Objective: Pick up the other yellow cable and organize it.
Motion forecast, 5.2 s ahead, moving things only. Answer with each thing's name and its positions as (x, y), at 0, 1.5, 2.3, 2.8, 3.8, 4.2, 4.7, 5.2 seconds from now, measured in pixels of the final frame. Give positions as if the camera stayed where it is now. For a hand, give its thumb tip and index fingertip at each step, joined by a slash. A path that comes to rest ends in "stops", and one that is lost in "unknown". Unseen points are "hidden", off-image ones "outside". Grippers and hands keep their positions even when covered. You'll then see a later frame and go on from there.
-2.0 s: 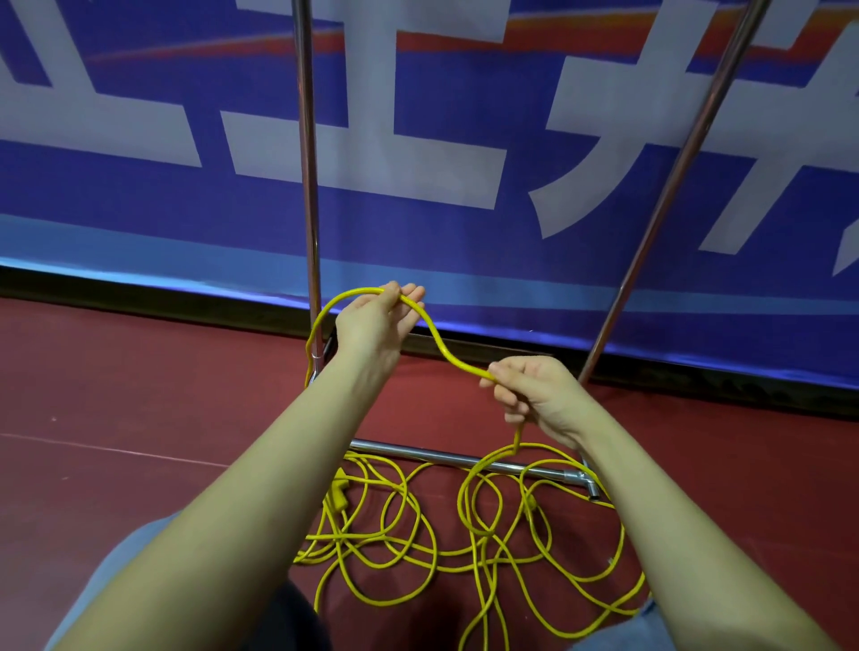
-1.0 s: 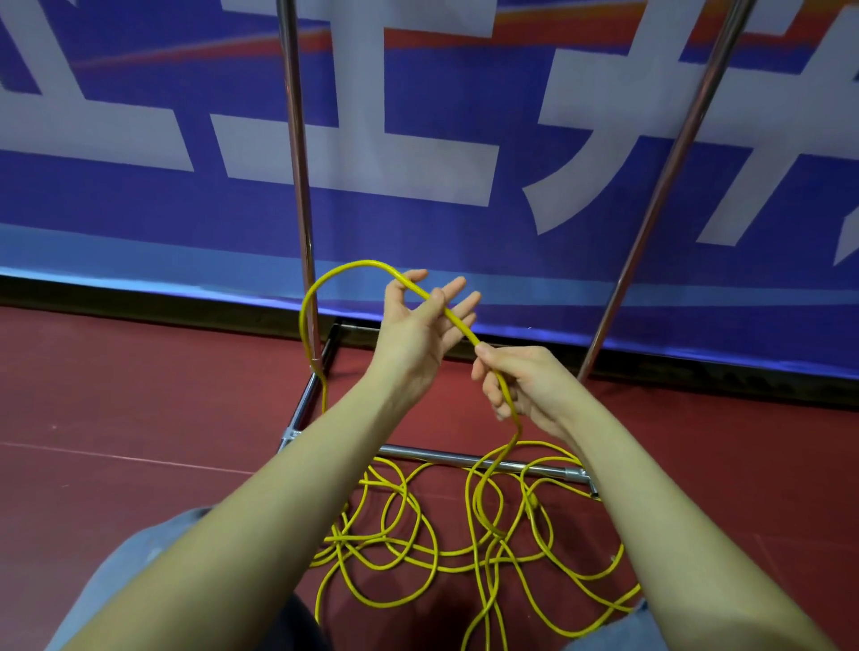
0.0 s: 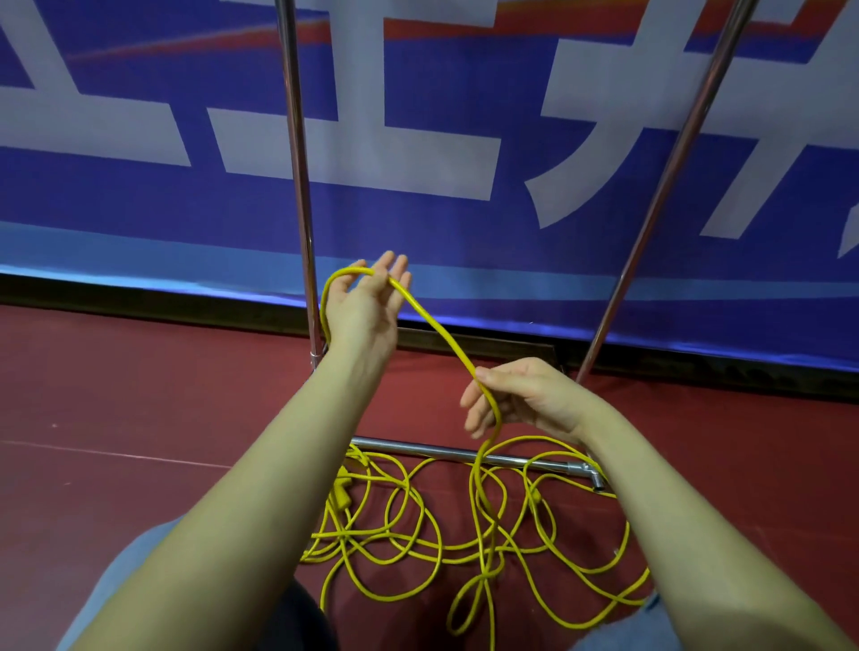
left hand: (388, 270)/(372, 263) (395, 271)/(408, 264) (397, 249)/(398, 237) (418, 260)/(419, 247) (430, 279)/(417, 269) (438, 259)/(420, 245) (419, 276)/(405, 262) (425, 291)/(411, 281)
right hand: (471, 374)/(464, 405) (485, 362)/(476, 391) (476, 374)/(466, 391) (474, 366)/(461, 383) (480, 365)/(471, 380) (483, 348)/(466, 364) (491, 337)/(480, 337) (482, 327)/(467, 332)

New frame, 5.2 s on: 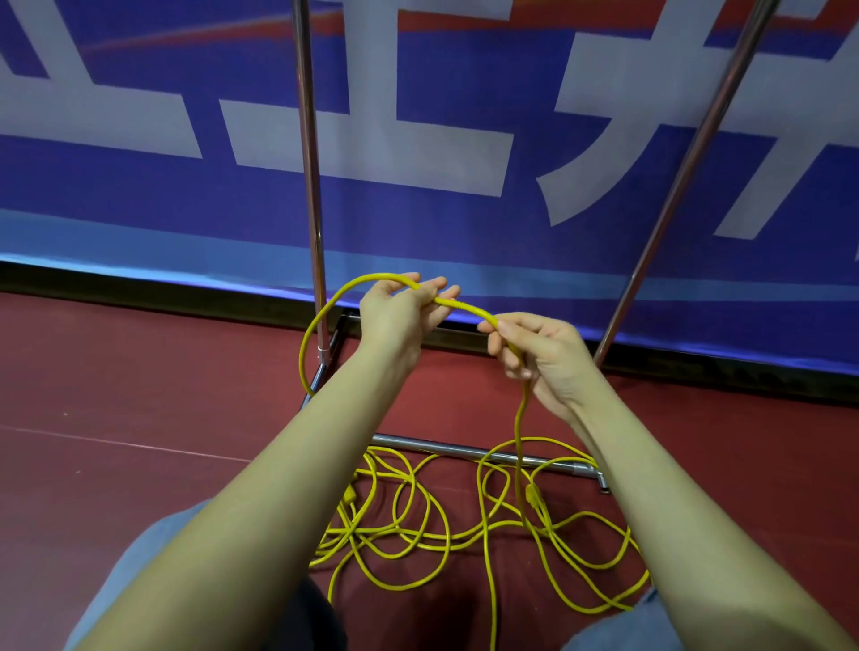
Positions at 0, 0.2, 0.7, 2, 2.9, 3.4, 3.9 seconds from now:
left hand: (437, 287)/(423, 276) (444, 296)/(433, 286) (451, 267)/(424, 252) (463, 281)/(457, 269) (466, 288)/(473, 281) (447, 267)/(446, 257) (418, 234)/(422, 219)
right hand: (494, 324)/(478, 328) (509, 318)/(497, 322) (494, 333)/(475, 355) (482, 347)/(481, 374) (486, 336)/(472, 375) (499, 327)/(489, 364) (493, 355)/(479, 386)

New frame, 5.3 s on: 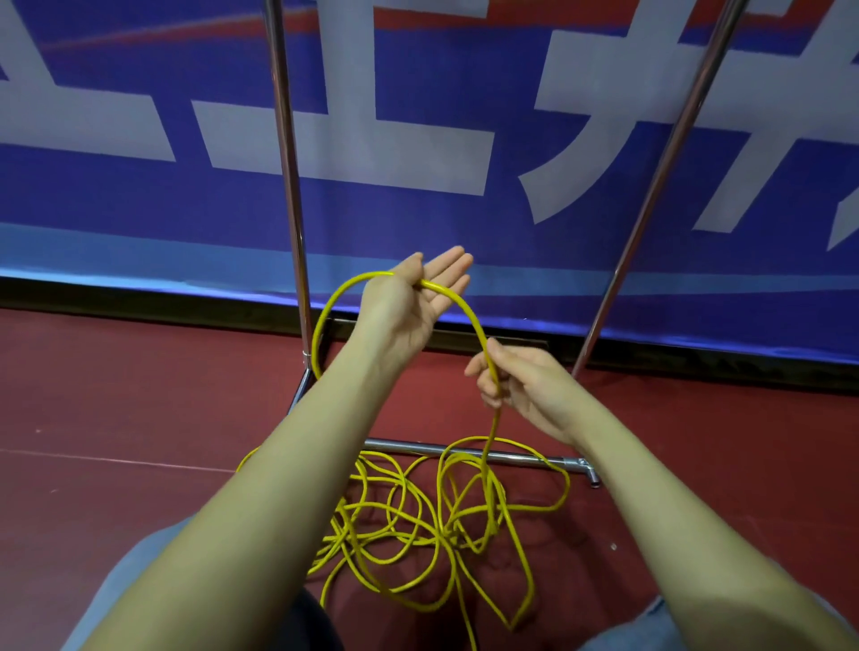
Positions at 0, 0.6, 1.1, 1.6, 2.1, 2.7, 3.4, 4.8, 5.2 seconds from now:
long yellow power cable: (446, 494) (439, 501) (439, 500) (438, 486) (425, 487) (440, 489) (431, 498) stops
left hand: (422, 261)/(438, 253) (456, 293)/(453, 285) (444, 274)/(452, 269) (437, 257)/(437, 241) (420, 252)/(423, 240) (481, 308)/(484, 303) (408, 248)/(422, 235) (402, 254)/(406, 242) (454, 299)/(456, 285)
right hand: (485, 344)/(468, 375) (484, 345)/(474, 371) (482, 364)/(473, 385) (462, 395)/(475, 366) (461, 395)/(450, 369) (469, 396)/(458, 387) (471, 364)/(454, 352) (478, 372)/(468, 402) (488, 333)/(481, 358)

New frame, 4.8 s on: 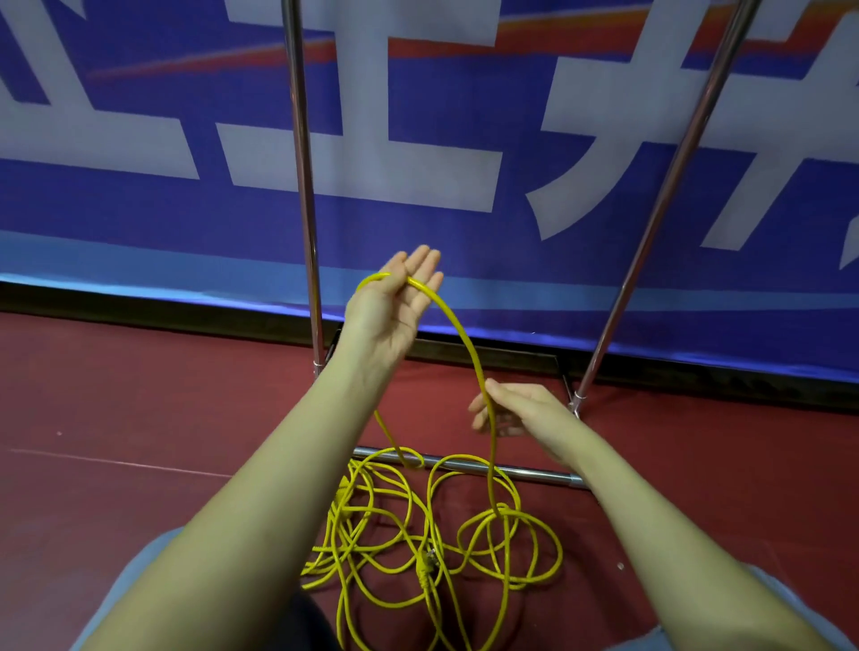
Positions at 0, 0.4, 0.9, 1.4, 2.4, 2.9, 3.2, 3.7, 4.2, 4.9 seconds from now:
left hand: (409, 270)/(414, 258) (458, 313)/(461, 300) (429, 270)/(430, 254) (461, 291)/(469, 279) (462, 304)/(454, 296) (431, 283)/(430, 271) (426, 272)/(427, 260) (464, 307)/(456, 298) (440, 287)/(451, 295) (401, 279)/(419, 276)
right hand: (481, 385)/(471, 413) (491, 346)/(484, 371) (482, 384)/(472, 409) (486, 354)/(467, 387) (473, 375)/(465, 395) (486, 401)/(477, 394) (467, 408)/(454, 392) (477, 369)/(477, 365) (511, 379)/(506, 366) (481, 363)/(469, 379)

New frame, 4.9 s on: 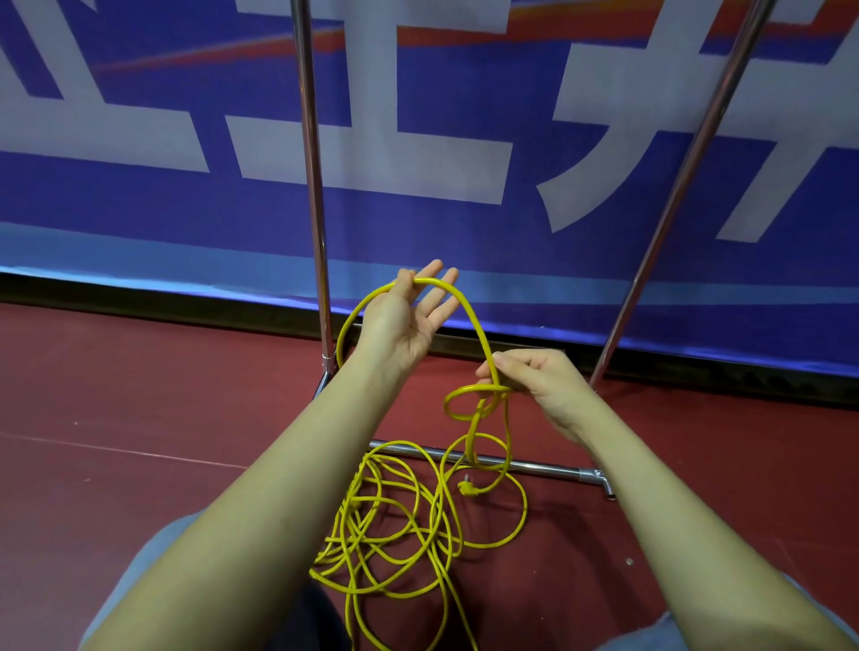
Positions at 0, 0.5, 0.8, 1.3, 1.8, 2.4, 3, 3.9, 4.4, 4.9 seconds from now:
left hand: (409, 271)/(428, 268) (447, 292)/(437, 282) (434, 296)/(427, 297) (479, 313)/(460, 295) (450, 296)/(436, 289) (464, 284)/(472, 287) (468, 295)/(471, 284) (438, 271)/(447, 266) (431, 265)/(435, 255) (426, 276)/(438, 275)
right hand: (490, 356)/(478, 372) (488, 377)/(487, 363) (502, 365)/(503, 358) (512, 343)/(510, 336) (505, 376)/(501, 356) (486, 346)/(480, 349) (487, 352)/(470, 373) (492, 365)/(480, 386) (483, 376)/(471, 379) (495, 367)/(488, 366)

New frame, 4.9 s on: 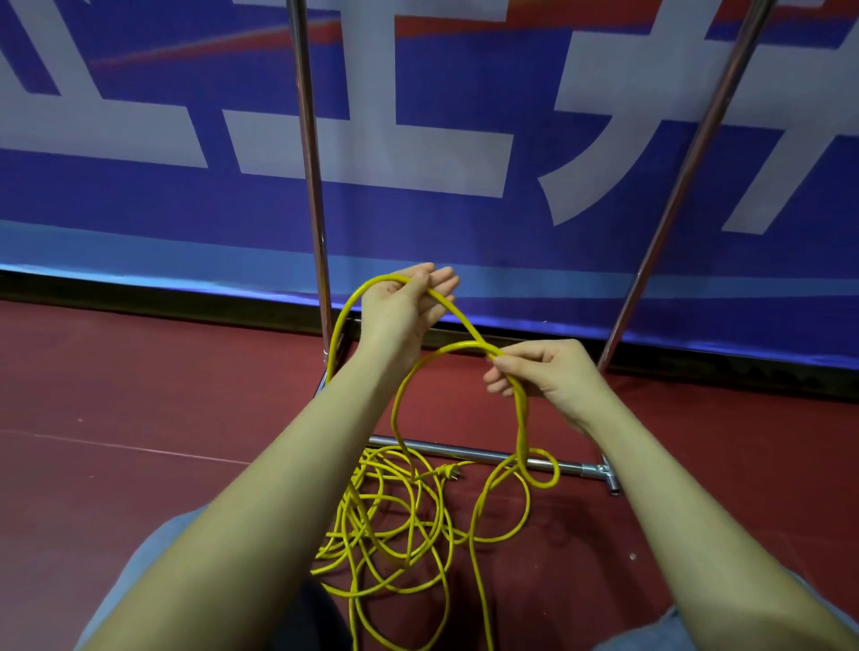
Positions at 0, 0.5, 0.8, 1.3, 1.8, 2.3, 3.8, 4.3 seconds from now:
left hand: (424, 270)/(436, 269) (410, 290)/(421, 292) (408, 282)/(418, 284) (425, 259)/(439, 264) (449, 290)/(457, 284) (433, 269)/(447, 256) (430, 257)/(428, 245) (471, 270)/(484, 271)
right hand: (494, 362)/(488, 361) (531, 332)/(520, 334) (507, 337)/(538, 363) (490, 369)/(480, 369) (514, 352)/(499, 353) (460, 387)/(449, 377) (478, 368)/(458, 349) (486, 342)/(482, 341)

